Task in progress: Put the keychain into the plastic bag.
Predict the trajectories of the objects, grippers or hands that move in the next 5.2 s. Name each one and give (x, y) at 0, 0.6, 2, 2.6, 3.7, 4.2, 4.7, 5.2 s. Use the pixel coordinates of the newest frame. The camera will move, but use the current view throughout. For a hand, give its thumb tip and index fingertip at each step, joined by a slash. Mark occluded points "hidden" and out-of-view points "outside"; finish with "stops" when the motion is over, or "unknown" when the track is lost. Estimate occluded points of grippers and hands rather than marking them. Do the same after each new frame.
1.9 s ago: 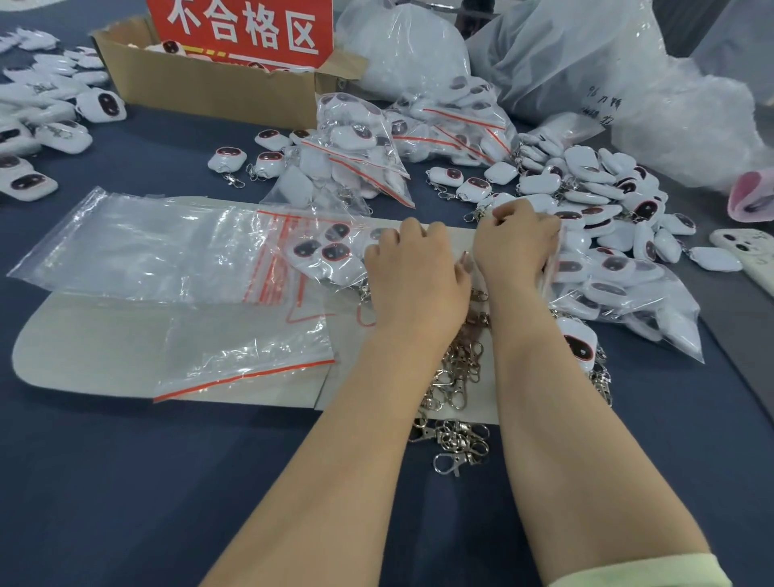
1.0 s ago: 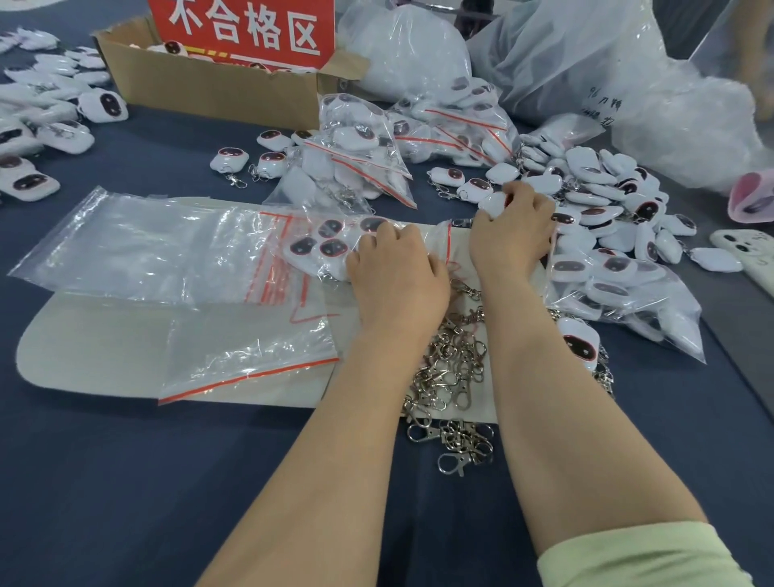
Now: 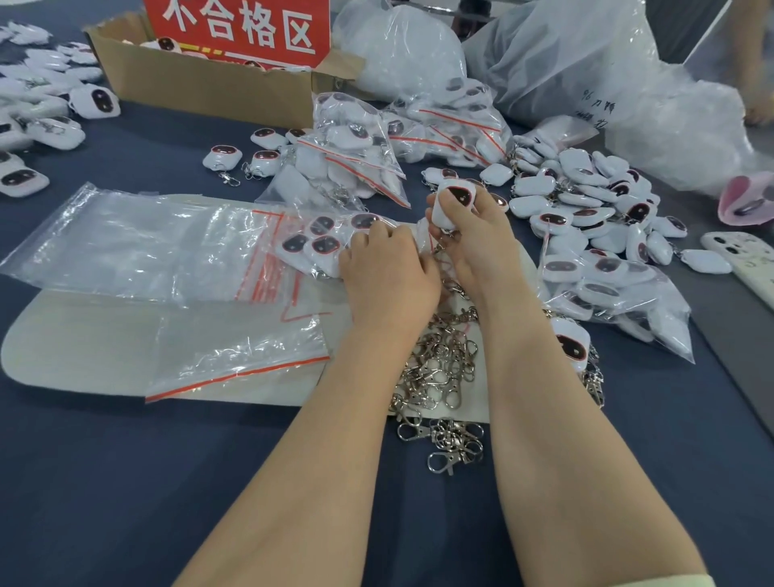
white robot keychain: (496, 203) (496, 203) (496, 203) (478, 203) (457, 279) (464, 211) (452, 210) (450, 208)
left hand: (420, 246)/(406, 248) (422, 245)/(407, 247) (424, 227)/(418, 235) stops
right hand: (442, 194)/(438, 190) (436, 219)/(432, 198) (444, 228)/(456, 216) (484, 197)/(473, 203) (436, 269)/(473, 269) (467, 189)/(464, 186) (438, 202)/(433, 203) (452, 196)/(436, 195)

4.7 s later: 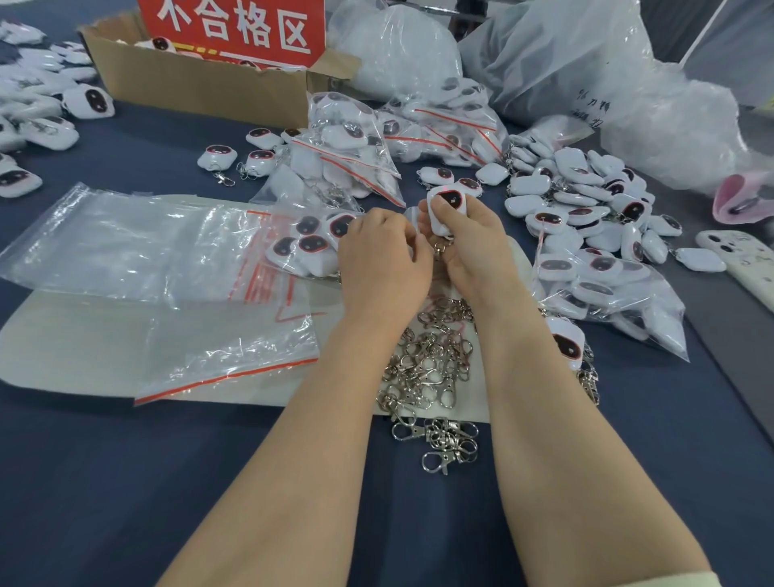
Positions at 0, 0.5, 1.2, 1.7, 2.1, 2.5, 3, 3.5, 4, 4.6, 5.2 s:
white robot keychain: (446, 209) (444, 207) (429, 207) hidden hidden hidden hidden hidden hidden hidden hidden
white robot keychain: (545, 220) (545, 220) (545, 220) (545, 220) (543, 222) (542, 223) (539, 225) (483, 193) (447, 203) (444, 201) (442, 198)
left hand: (419, 228)/(413, 241) (415, 227)/(410, 238) (406, 216)/(405, 226) (418, 198)/(424, 206) (412, 210)/(418, 221) (416, 218)/(419, 232) (418, 220)/(422, 233) (420, 222)/(422, 235) (420, 220)/(420, 231) (417, 220)/(419, 232) (424, 227)/(422, 246)
right hand: (433, 202)/(427, 202) (447, 196)/(430, 195) (431, 196)/(448, 217) (401, 225)/(397, 227) (496, 198)/(492, 183) (495, 225)/(504, 207) (484, 225)/(499, 199) (480, 179)/(477, 178) (440, 195)/(435, 204) (429, 196)/(429, 193) (437, 205)/(422, 193)

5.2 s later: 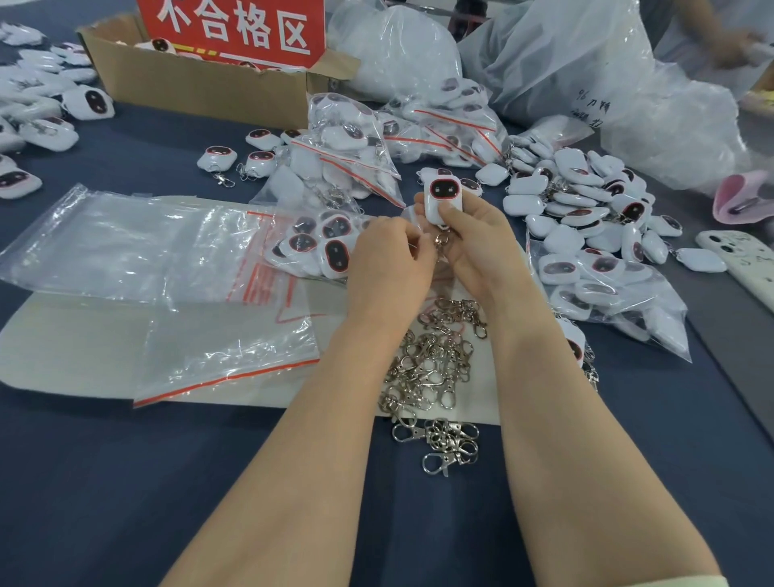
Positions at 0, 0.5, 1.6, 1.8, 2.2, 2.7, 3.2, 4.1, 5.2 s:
white robot keychain: (443, 200) (429, 210) hidden hidden hidden hidden hidden hidden hidden
white robot keychain: (564, 240) (564, 240) hidden hidden (508, 224) (463, 182) (465, 200) (448, 198) (415, 189)
left hand: (425, 228)/(422, 247) (401, 211)/(410, 217) (418, 220)/(420, 229) (419, 219)/(421, 229) (420, 222)/(422, 232) (421, 223)/(422, 229) (423, 221)/(424, 228) (422, 222)/(423, 228) (403, 191)/(409, 197)
right hand: (438, 206)/(422, 194) (434, 196)/(450, 204) (516, 231)/(537, 219) (507, 232)/(522, 226) (514, 238)/(522, 212) (451, 181)/(466, 192) (458, 187)/(450, 190) (431, 212)/(425, 195) (417, 221)/(394, 220)

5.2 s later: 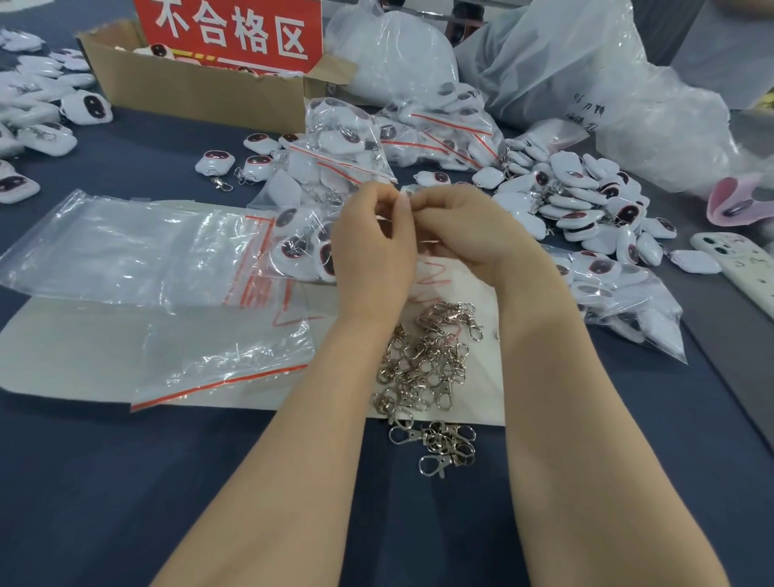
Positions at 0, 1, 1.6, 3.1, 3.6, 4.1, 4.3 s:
clear zip bag being filled with keychains: (324, 238) (433, 208) (424, 235) (384, 204) (385, 205) (380, 209) (393, 202)
left hand: (399, 195)/(405, 201) (390, 162)/(400, 159) (392, 180)/(399, 182) (313, 156)/(322, 161) (313, 160)/(321, 166) (307, 162)/(318, 168) (374, 152)/(379, 152)
right hand: (414, 224)/(391, 223) (417, 160)/(411, 158) (404, 191)/(408, 197) (438, 170)/(434, 182) (442, 161)/(444, 186) (435, 168)/(423, 174) (385, 242)/(402, 238)

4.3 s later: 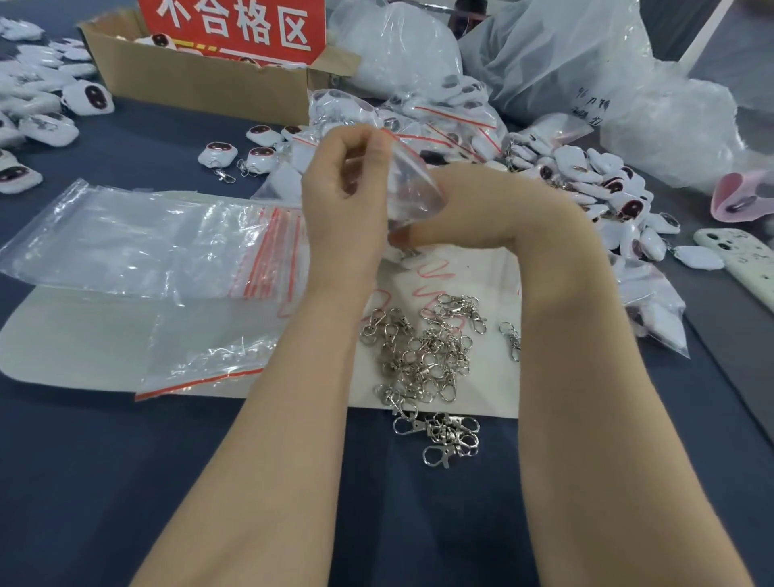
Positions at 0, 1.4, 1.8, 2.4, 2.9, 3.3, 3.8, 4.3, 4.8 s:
clear zip bag being filled with keychains: (397, 194) (248, 157) stops
empty clear zip bag with red stripe: (227, 329) (227, 329) (268, 307) (310, 284) (421, 219) stops
stack of empty clear zip bags: (143, 243) (143, 243) (149, 251) (156, 261) stops
left hand: (379, 143)/(384, 142) (379, 167)/(387, 145) (379, 149)/(392, 129) (380, 156)/(388, 136) (421, 246)/(431, 240) (425, 239)/(430, 242) (429, 240)/(430, 254) (429, 226)/(426, 231) (431, 230)/(422, 235)

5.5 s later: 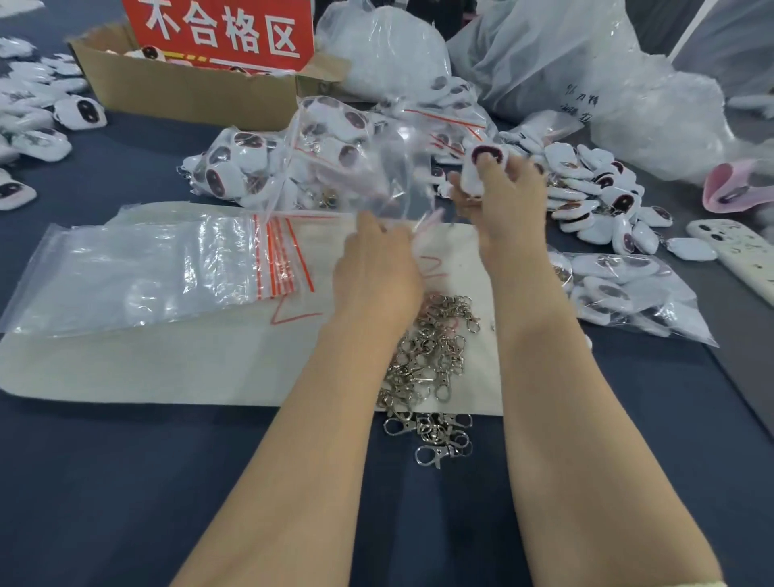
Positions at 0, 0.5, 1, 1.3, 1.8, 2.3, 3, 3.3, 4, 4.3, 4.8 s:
empty clear zip bag with red stripe: (381, 182) (358, 203) (358, 203) (358, 204) (357, 203) (358, 204) (358, 203) (354, 205) (342, 204) (336, 208) (342, 211)
white robot keychain: (483, 168) (444, 207) (443, 209) (449, 207) (439, 204) (442, 208) (440, 210) (440, 209) hidden hidden hidden
left hand: (396, 246)/(402, 233) (413, 253)/(397, 244) (411, 251)/(397, 246) (411, 252)/(397, 246) (411, 252)/(397, 246) (413, 251)/(397, 246) (414, 250)/(399, 245) (413, 253)/(400, 254) (382, 212)/(398, 233) (388, 211)/(393, 223) (382, 209)/(382, 224)
right hand: (479, 162)/(477, 163) (431, 202)/(427, 203) (445, 199)/(429, 199) (451, 196)/(436, 193) (430, 216)/(425, 191) (430, 202)/(426, 195) (440, 207)/(422, 200) (434, 222)/(425, 198) (399, 213)/(400, 230) (376, 200)/(388, 227) (409, 216)/(401, 230)

